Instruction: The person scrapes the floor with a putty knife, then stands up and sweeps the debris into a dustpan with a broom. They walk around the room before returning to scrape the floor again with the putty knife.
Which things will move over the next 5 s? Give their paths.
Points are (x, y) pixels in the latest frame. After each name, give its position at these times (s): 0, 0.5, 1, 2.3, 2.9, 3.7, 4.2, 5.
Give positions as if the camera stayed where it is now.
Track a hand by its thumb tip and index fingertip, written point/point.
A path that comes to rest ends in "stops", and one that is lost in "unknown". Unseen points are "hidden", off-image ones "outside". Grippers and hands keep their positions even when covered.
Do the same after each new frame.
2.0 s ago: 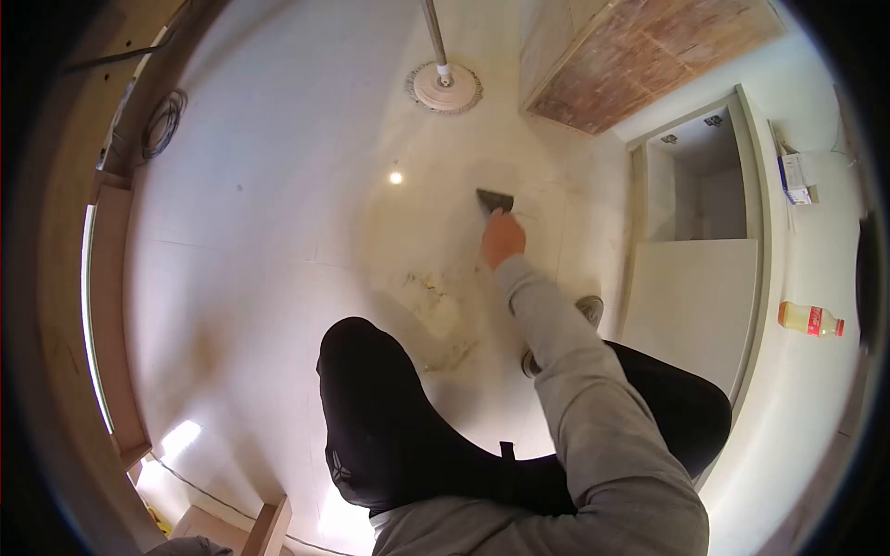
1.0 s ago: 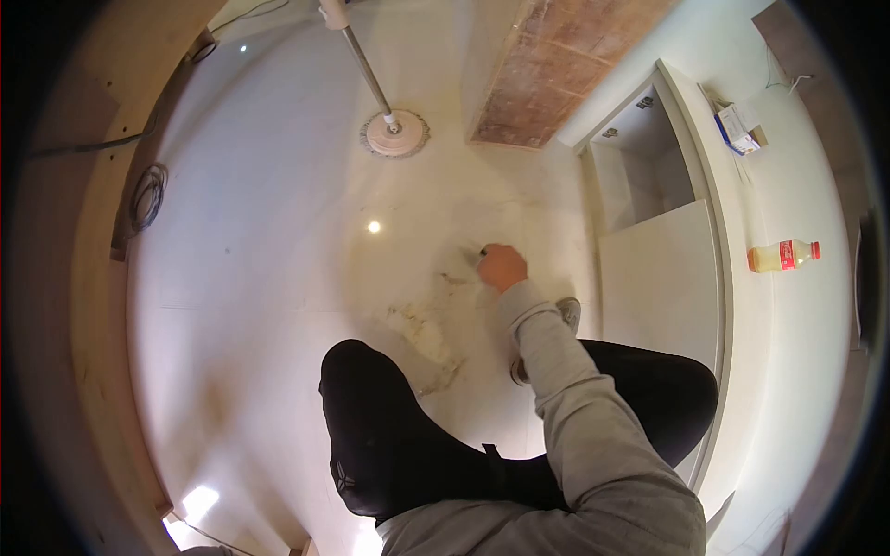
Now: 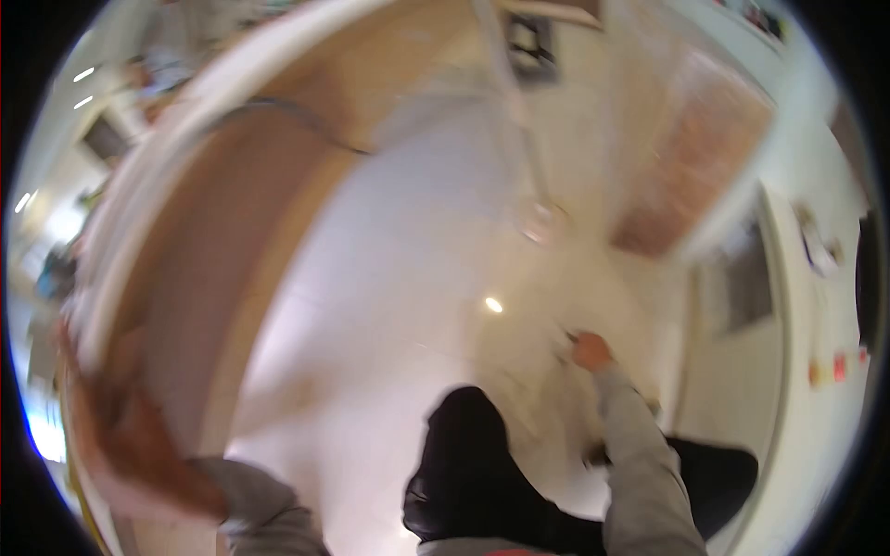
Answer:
metal putty knife with black handle: (572, 336) (676, 258) (658, 367) (630, 328) (620, 317) (620, 321) (622, 316) (624, 311)
left hand: (121, 343)/(68, 315) (116, 374)/(45, 341) (121, 355)/(78, 334) (88, 370)/(66, 352) (98, 372)/(70, 374) (81, 390)/(72, 415) (79, 363)/(70, 397) (83, 368)/(74, 394)
right hand: (572, 348)/(575, 346) (686, 275)/(679, 256) (656, 378)/(668, 356) (631, 338)/(625, 329) (617, 319)/(615, 314) stops

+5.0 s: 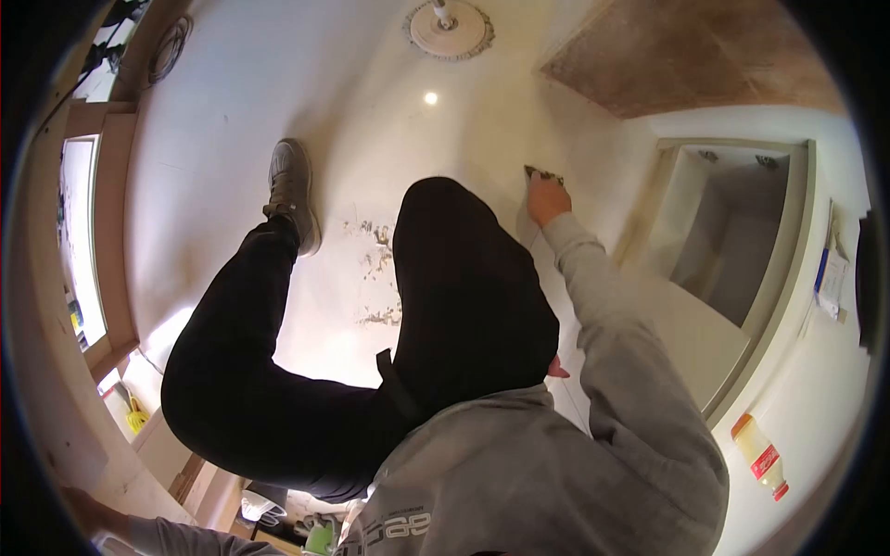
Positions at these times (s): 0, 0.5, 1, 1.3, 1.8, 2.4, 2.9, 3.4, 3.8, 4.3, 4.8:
metal putty knife with black handle: (544, 177) (542, 181) (523, 181) (507, 173) (500, 131) (494, 130) (497, 121) (499, 116) (498, 123) (486, 120) (470, 105)
right hand: (537, 188)/(540, 181) (532, 189)/(538, 178) (521, 185)/(523, 167) (503, 183)/(504, 165) (492, 137)/(496, 137) (486, 133)/(489, 128) (493, 130)/(496, 124) (502, 128)/(495, 115) (500, 131)/(495, 119) (483, 130)/(481, 119) (465, 114)/(469, 107)

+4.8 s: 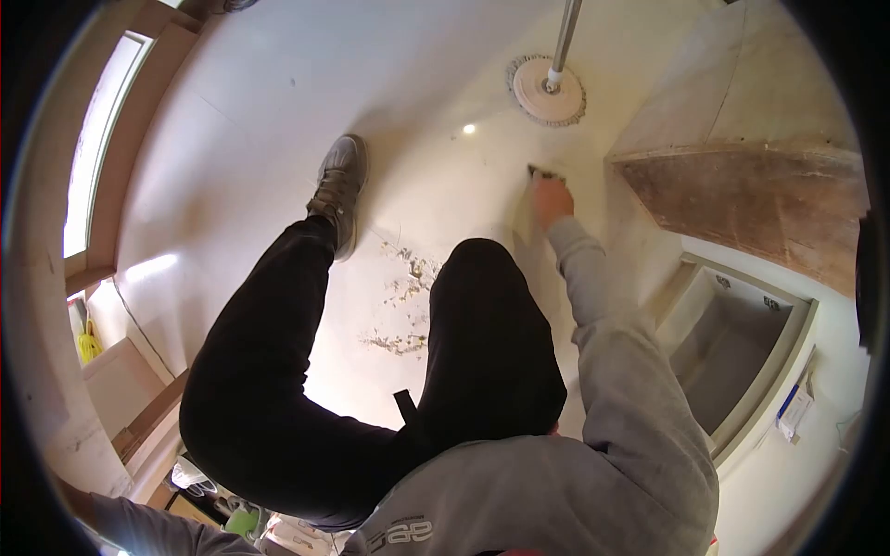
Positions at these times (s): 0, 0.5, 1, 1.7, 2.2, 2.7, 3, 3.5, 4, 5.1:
metal putty knife with black handle: (545, 175) (534, 156) (551, 136) (551, 206) (596, 161) (557, 226) (555, 230) (546, 250) (586, 270) hidden
right hand: (538, 183)/(542, 176) (527, 164)/(529, 163) (551, 145)/(556, 149) (547, 211)/(550, 205) (590, 178)/(593, 170) (548, 248)/(554, 238) (547, 256)/(552, 246) (550, 263)/(559, 260) (589, 314)/(603, 305) unknown

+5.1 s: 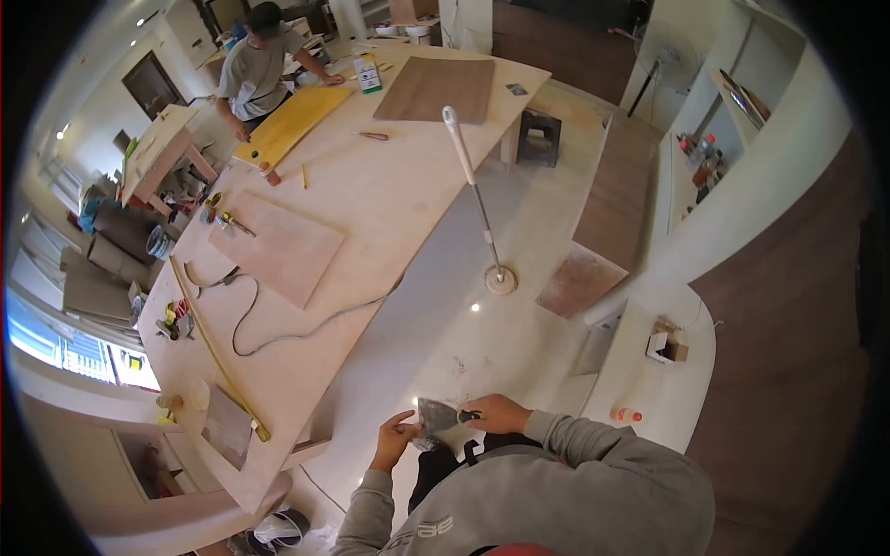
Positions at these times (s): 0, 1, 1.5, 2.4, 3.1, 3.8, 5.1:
metal putty knife with black handle: (442, 416) (368, 532) (362, 463) (442, 435) (428, 351) (434, 375) (385, 210)
spin mop with round head: (484, 222) (484, 222) (484, 222) (484, 222) (484, 222) (471, 209) (586, 75)
left hand: (421, 430)/(417, 417) (380, 541)/(380, 546) (371, 481)/(369, 486) (460, 442)/(465, 454) (442, 364)/(441, 376) (445, 386)/(444, 402) (396, 215)/(391, 229)
right hand: (470, 426)/(462, 412) (594, 431)/(598, 431) (533, 401)/(535, 398) (560, 230)/(561, 231) (568, 233)/(570, 234) (486, 178)/(489, 162) (595, 15)/(598, 26)

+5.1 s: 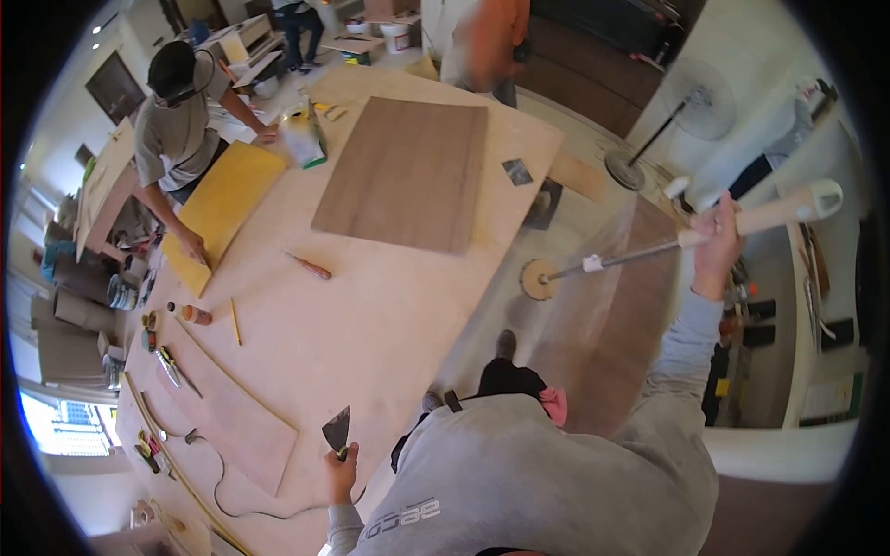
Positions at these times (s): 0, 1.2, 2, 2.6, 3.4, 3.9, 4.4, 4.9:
metal putty knife with black handle: (338, 434) (441, 243) (528, 157) (525, 115) (550, 101) (550, 115) stops
spin mop with round head: (647, 252) (665, 141) (664, 142) (672, 138) (665, 120) (665, 105) (667, 95) (658, 89)
left hand: (352, 444)/(349, 462) (455, 255)/(450, 268) (541, 168)/(543, 174) (537, 123)/(536, 128) (560, 104)/(557, 111) (560, 118)/(559, 126) stops
right hand: (725, 191)/(722, 218) (701, 107)/(701, 119) (679, 116)/(680, 121) (692, 122)/(691, 128) (687, 101)/(688, 108) (683, 91)/(684, 95) (675, 81)/(678, 86) (661, 68)/(663, 70)

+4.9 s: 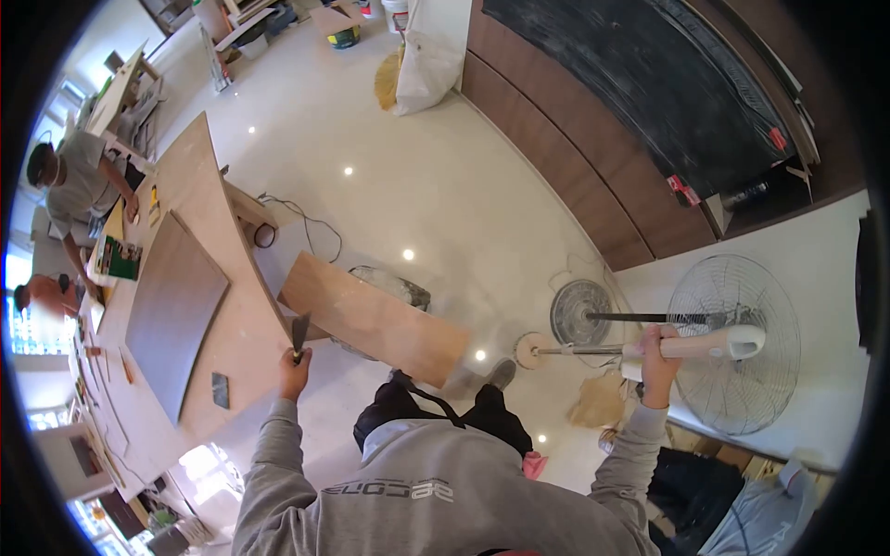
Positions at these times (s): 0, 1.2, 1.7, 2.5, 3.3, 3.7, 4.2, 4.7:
metal putty knife with black handle: (299, 335) (389, 272) (341, 254) (323, 198) (303, 91) (289, 99) (298, 81) (313, 78)
spin mop with round head: (612, 350) (564, 71) (499, 49) (426, 3) (456, 18) (460, 19) (431, 15) (431, 15)
yellow fan broom with white handle: (388, 81) (388, 81) (388, 81) (388, 81) (388, 81) (388, 81) (388, 81) (409, 75)
left hand: (308, 350)/(304, 358) (401, 282)/(395, 297) (357, 254)/(358, 273) (335, 192)/(340, 208) (308, 89)/(304, 101) (299, 97)/(301, 103) (306, 76)/(308, 81) (320, 69)/(319, 70)
right hand: (651, 327)/(652, 339) (564, 57)/(572, 66) (513, 31)/(513, 26) outside (475, 3)/(479, 12) (470, 10)/(472, 27) (410, 9)/(415, 9) (408, 11)/(410, 11)

